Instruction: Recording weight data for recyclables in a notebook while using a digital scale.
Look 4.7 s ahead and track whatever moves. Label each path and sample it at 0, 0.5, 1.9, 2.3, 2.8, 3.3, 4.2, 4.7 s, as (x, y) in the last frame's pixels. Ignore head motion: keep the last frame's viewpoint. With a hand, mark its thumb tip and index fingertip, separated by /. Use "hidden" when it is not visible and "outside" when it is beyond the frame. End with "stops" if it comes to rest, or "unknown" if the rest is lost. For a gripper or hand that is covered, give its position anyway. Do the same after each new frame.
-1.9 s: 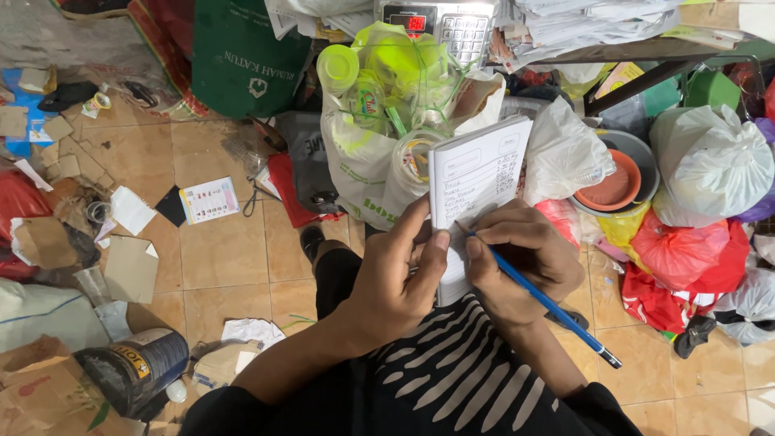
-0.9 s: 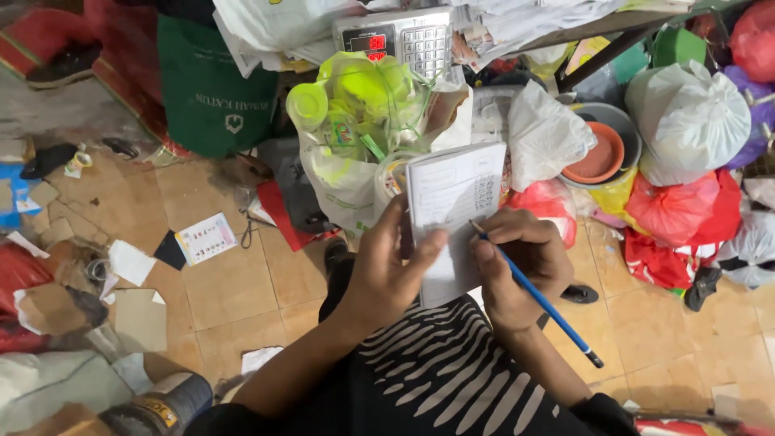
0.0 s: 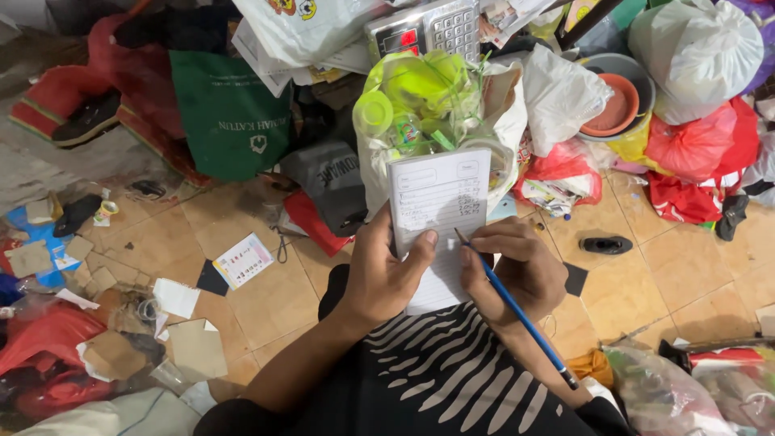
small lined notebook: (438, 225) (390, 241) (439, 256) (485, 222) (531, 214) (521, 217) (523, 202) (528, 199)
blue pencil: (517, 309) (473, 321) (533, 324) (596, 277) (666, 252) (656, 246) (665, 224) (655, 228)
left hand: (432, 234)/(434, 207) (396, 248)/(394, 222) (442, 249)/(452, 227) (487, 221)/(490, 201) (536, 215)/(531, 195) (529, 220)/(526, 201) (528, 202)/(524, 182) (536, 204)/(533, 184)
right hand: (467, 249)/(483, 242) (429, 262)/(447, 256) (496, 268)/(497, 262) (533, 235)/(545, 222) (581, 221)/(600, 206) (567, 215)/(584, 205) (575, 200)/(590, 187) (568, 200)/(586, 188)

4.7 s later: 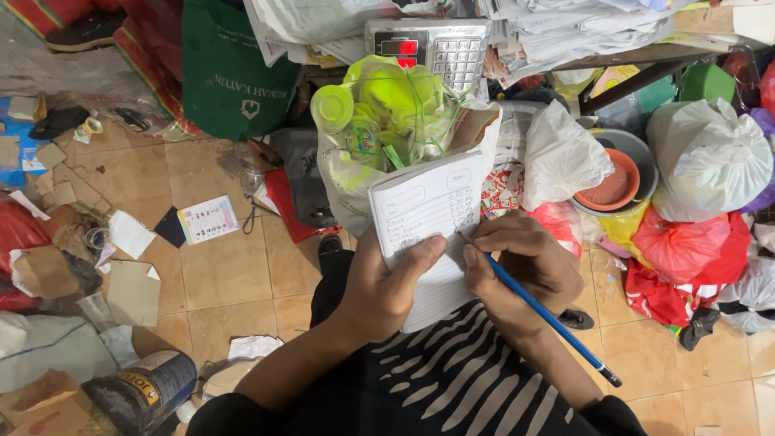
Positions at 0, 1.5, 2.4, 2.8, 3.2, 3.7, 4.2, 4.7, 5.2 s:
small lined notebook: (430, 236) (421, 237) (416, 236) (418, 237) (418, 240) (414, 240) (415, 239) (412, 235) (402, 198)
blue pencil: (540, 309) (537, 303) (554, 298) (538, 303) (538, 302) (536, 301) (539, 302) (541, 300) (498, 275)
left hand: (434, 244)/(442, 223) (429, 245)/(439, 219) (419, 235)/(435, 215) (423, 240)/(436, 219) (424, 241)/(437, 222) (422, 242)/(435, 223) (422, 241)/(437, 223) (418, 235)/(431, 212) (398, 193)/(407, 173)
right hand: (468, 250)/(487, 243) (465, 243)/(485, 239) (488, 245)/(504, 240) (468, 244)/(487, 236) (469, 243)/(486, 234) (469, 241)/(485, 234) (473, 238)/(488, 235) (470, 238)/(483, 231) (439, 220)/(456, 200)

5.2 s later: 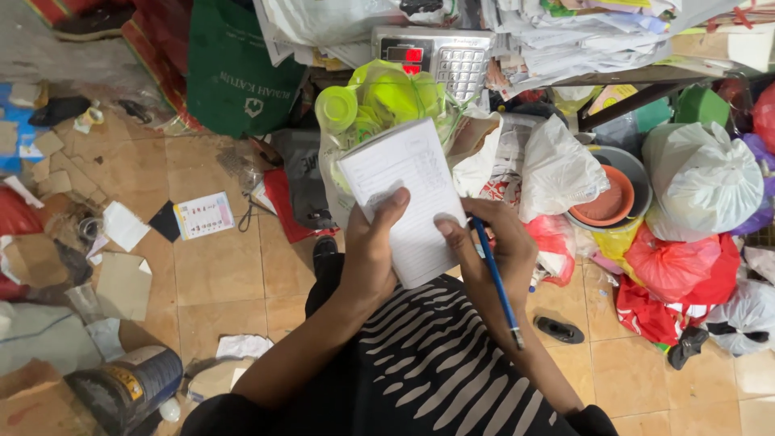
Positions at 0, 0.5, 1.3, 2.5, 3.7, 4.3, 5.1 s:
small lined notebook: (406, 201) (499, 212) (548, 235) (314, 266) (244, 281) (360, 245) (295, 233)
blue pencil: (496, 281) (606, 274) (671, 289) (401, 338) (359, 332) (447, 302) (461, 197)
white sack of green plastic containers: (394, 119) (394, 119) (394, 119) (394, 119) (394, 119) (394, 119) (387, 158)
left hand: (402, 195)/(411, 177) (464, 218)/(451, 181) (484, 251)/(489, 233) (229, 270)/(272, 227) (218, 305)/(247, 273) (341, 252)/(352, 222) (280, 239)/(282, 216)
right hand: (441, 225)/(458, 206) (539, 229)/(539, 221) (614, 242)/(608, 233) (357, 287)/(365, 278) (321, 273)/(330, 243) (386, 270)/(396, 242) (435, 176)/(443, 167)

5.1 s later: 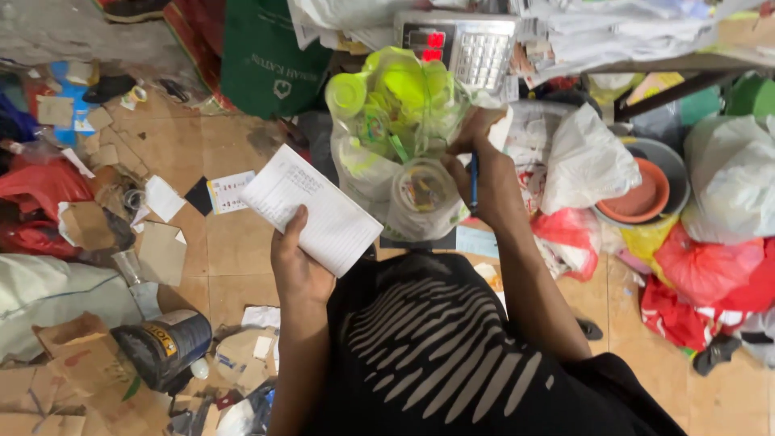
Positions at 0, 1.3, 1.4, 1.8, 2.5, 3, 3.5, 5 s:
small lined notebook: (314, 210) (375, 196) (392, 194) (478, 197) (436, 191) (383, 179) (438, 159) (495, 178)
blue pencil: (473, 184) (594, 353) (583, 337) (637, 300) (642, 315) (636, 367) (624, 297) (547, 215)
white sack of green plastic containers: (406, 143) (563, 328) (552, 320) (563, 285) (570, 271) (549, 309) (553, 284) (594, 333)
left hand: (299, 213)/(303, 193) (373, 194)/(372, 178) (393, 190)/(389, 174) (482, 192)/(471, 181) (435, 188)/(432, 179) (379, 176)/(380, 165) (438, 153)/(429, 142) (500, 166)/(485, 173)
right hand: (449, 163)/(457, 154) (591, 332)/(584, 333) (583, 323)/(577, 321) (642, 280)/(632, 275) (646, 296)/(634, 296) (637, 348)/(626, 346) (639, 286)/(635, 290) (541, 211)/(535, 222)

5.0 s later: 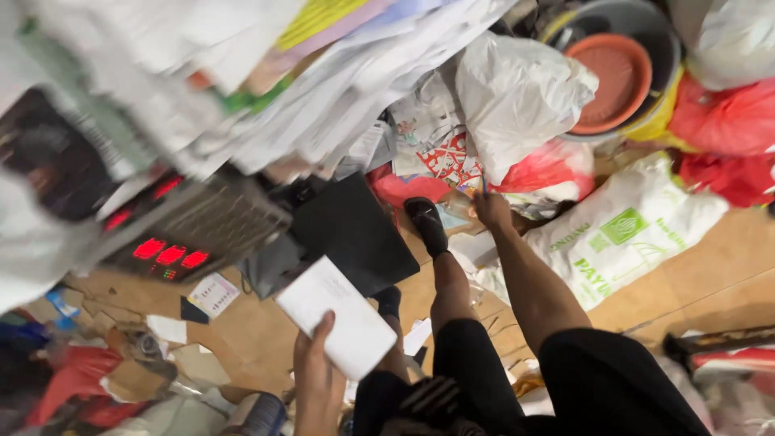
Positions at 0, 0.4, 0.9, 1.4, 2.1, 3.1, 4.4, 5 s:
small lined notebook: (337, 317) (360, 301) (343, 312) (352, 309) (272, 399) (244, 431) (343, 339) (270, 422)
blue pencil: (484, 189) (448, 106) hidden hidden (394, 245) (431, 258) hidden (412, 292)
tied bundle of grayish papers: (426, 115) (418, 129) (434, 133) (447, 137) (403, 263) (342, 266) stops
tied bundle of white papers with blue mark: hidden hidden hidden hidden (433, 116) (433, 116) hidden (403, 297)
left hand: (326, 316)/(330, 301) (351, 293)/(352, 290) (333, 306)/(333, 303) (342, 305)/(346, 298) (257, 404)/(268, 381) outside/(237, 408) (332, 354)/(335, 347) (257, 421)/(266, 396)
right hand: (474, 190)/(476, 201) (437, 114)/(443, 104) (412, 93)/(414, 85) (431, 110)/(433, 110) (379, 255)/(387, 264) (428, 268)/(426, 271) (442, 145)/(443, 155) (404, 297)/(411, 301)

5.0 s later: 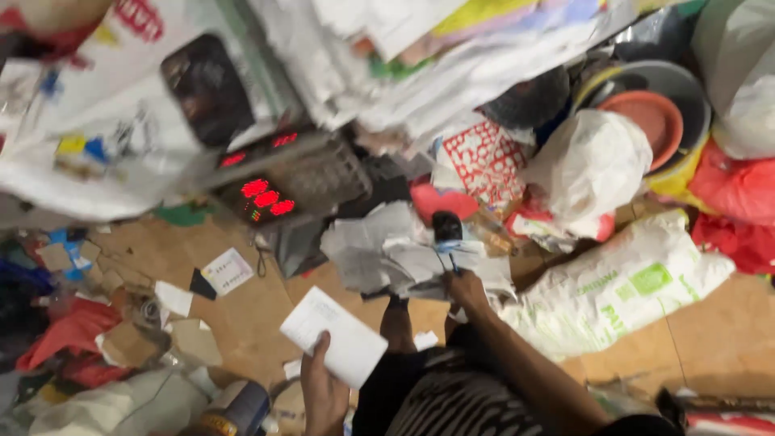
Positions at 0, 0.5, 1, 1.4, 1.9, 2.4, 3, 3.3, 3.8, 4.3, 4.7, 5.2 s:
small lined notebook: (333, 335) (259, 397) (254, 404) (255, 398) (232, 394) (268, 374) (300, 370) (264, 399) (186, 431) (182, 428) (192, 419) (215, 401)
blue pencil: (453, 264) (390, 273) (384, 293) (409, 281) (425, 304) (498, 312) (512, 322) (491, 305) (429, 340) (451, 348) (437, 343) (399, 271)
tied bundle of white papers with blue mark: (446, 266) (375, 240) (370, 256) stops
left hand: (325, 330)/(329, 315) (249, 400)/(253, 381) (242, 407)/(248, 387) (241, 404)/(249, 380) (219, 406)/(224, 377) (257, 382)/(262, 355) (288, 375)/(292, 348) (253, 406)/(256, 378) outside/(182, 411) outside/(178, 409) (178, 429)/(187, 399) (202, 412)/(208, 383)
right hand: (446, 266)/(449, 274) (381, 273)/(388, 273) (380, 302)/(387, 299) (399, 292)/(404, 294) (415, 310)/(423, 305) (490, 319)/(489, 322) (501, 325)/(500, 329) (484, 313)/(484, 312) (427, 351)/(423, 342) (445, 360)/(448, 353) (427, 348)/(428, 343) (387, 277)/(397, 274)

